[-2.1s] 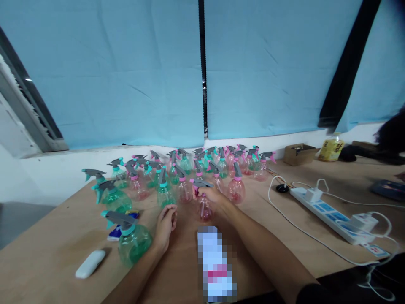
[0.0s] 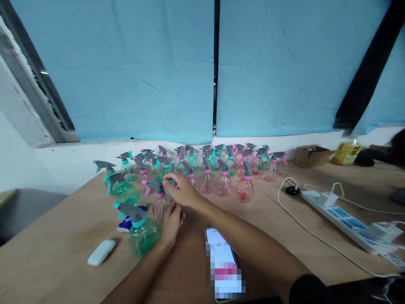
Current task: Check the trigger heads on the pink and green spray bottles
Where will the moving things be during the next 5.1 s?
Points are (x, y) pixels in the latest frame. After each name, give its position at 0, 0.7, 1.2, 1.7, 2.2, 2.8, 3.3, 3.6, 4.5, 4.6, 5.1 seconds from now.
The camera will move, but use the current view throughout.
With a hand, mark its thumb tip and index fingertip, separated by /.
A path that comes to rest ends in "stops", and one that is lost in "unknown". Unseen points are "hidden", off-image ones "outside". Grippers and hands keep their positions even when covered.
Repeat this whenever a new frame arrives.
green spray bottle: hidden (173, 189) (203, 190) (210, 201) (212, 203) (210, 204) (210, 204) (210, 204) (210, 205) (210, 205) (204, 204)
left hand: (183, 204)/(183, 209) (183, 203)/(183, 203) (185, 203)/(183, 203) (185, 203)/(184, 204) (184, 203)/(184, 203) (186, 203)/(186, 203) (187, 203)/(186, 204) (187, 203)/(186, 204) (189, 204)/(188, 205) (189, 204)/(189, 205) (195, 210)/(195, 213)
right hand: (165, 184)/(162, 180) (177, 180)/(172, 178) (203, 173)/(200, 170) (204, 180)/(204, 173) (202, 195)/(194, 187) (203, 193)/(194, 190) (203, 193)/(195, 191) (203, 191)/(195, 188) (202, 193)/(193, 189) (202, 193)/(194, 189) (196, 192)/(192, 185)

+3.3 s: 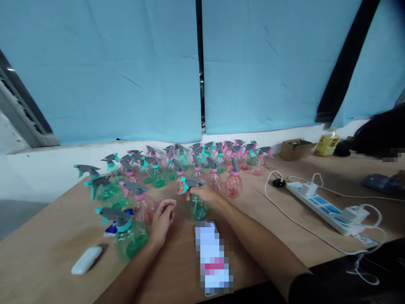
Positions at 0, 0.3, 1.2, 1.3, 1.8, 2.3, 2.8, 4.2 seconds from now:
green spray bottle: (197, 203) (198, 203) (197, 204) (197, 204) (192, 203) (179, 201) (168, 199) (162, 192)
pink spray bottle: (181, 180) (181, 180) (181, 180) (181, 180) (181, 180) (181, 180) (179, 179) (195, 196)
left hand: (175, 204)/(175, 204) (175, 204)/(175, 205) (177, 204)/(177, 206) (177, 204)/(178, 206) (183, 210)/(184, 213) (183, 210)/(186, 212) (181, 208)/(180, 200) (173, 205)/(168, 201)

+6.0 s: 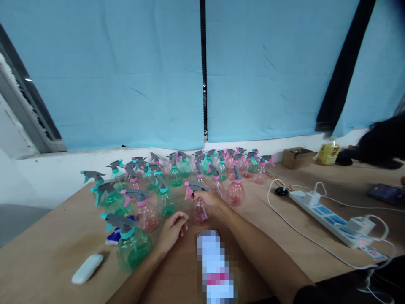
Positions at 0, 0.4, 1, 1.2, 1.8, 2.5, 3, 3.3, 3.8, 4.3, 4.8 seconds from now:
pink spray bottle: (200, 207) (200, 207) (200, 200) (199, 199) (187, 192) (181, 188) stops
pink spray bottle: (200, 179) (200, 179) (200, 179) (200, 179) (200, 179) (200, 179) (200, 179) (200, 182) (198, 184) (197, 191) (199, 202)
right hand: (195, 196)/(191, 198) (196, 196)/(193, 197) (196, 193)/(198, 177) (197, 200)/(199, 182) (187, 205)/(191, 189) (189, 208)/(185, 199) (198, 193)/(193, 183) (197, 192)/(194, 177) (195, 193)/(191, 179) (194, 188)/(197, 188) (193, 193)/(188, 188)

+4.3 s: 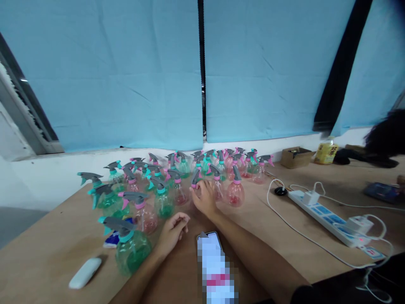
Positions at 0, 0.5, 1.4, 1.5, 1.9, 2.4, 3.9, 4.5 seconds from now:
pink spray bottle: (196, 193) (199, 203) (200, 207) (200, 207) (200, 207) (200, 207) (198, 189) (197, 188)
right hand: (193, 189)/(196, 189) (192, 194)/(188, 190) (195, 197)/(192, 199) (194, 197)/(193, 198) (194, 197)/(192, 199) (195, 197)/(193, 199) (193, 195)/(200, 178) (196, 196)/(198, 185)

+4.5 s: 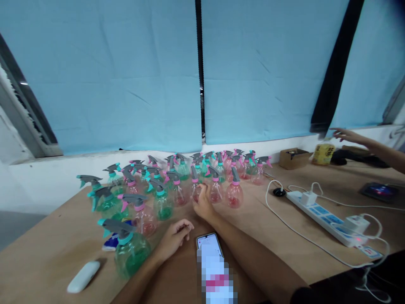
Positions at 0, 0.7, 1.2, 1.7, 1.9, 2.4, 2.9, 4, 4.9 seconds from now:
pink spray bottle: (215, 187) (212, 195) (209, 199) (205, 207) (204, 208) (203, 209) (203, 209) (204, 207) (216, 187)

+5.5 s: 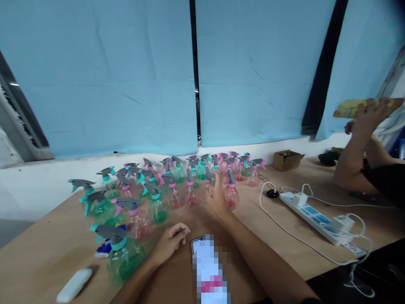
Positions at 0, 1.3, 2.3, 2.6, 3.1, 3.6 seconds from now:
pink spray bottle: (231, 194) (205, 212) (200, 213) stops
right hand: (209, 190)/(215, 172) (197, 202)/(192, 201) stops

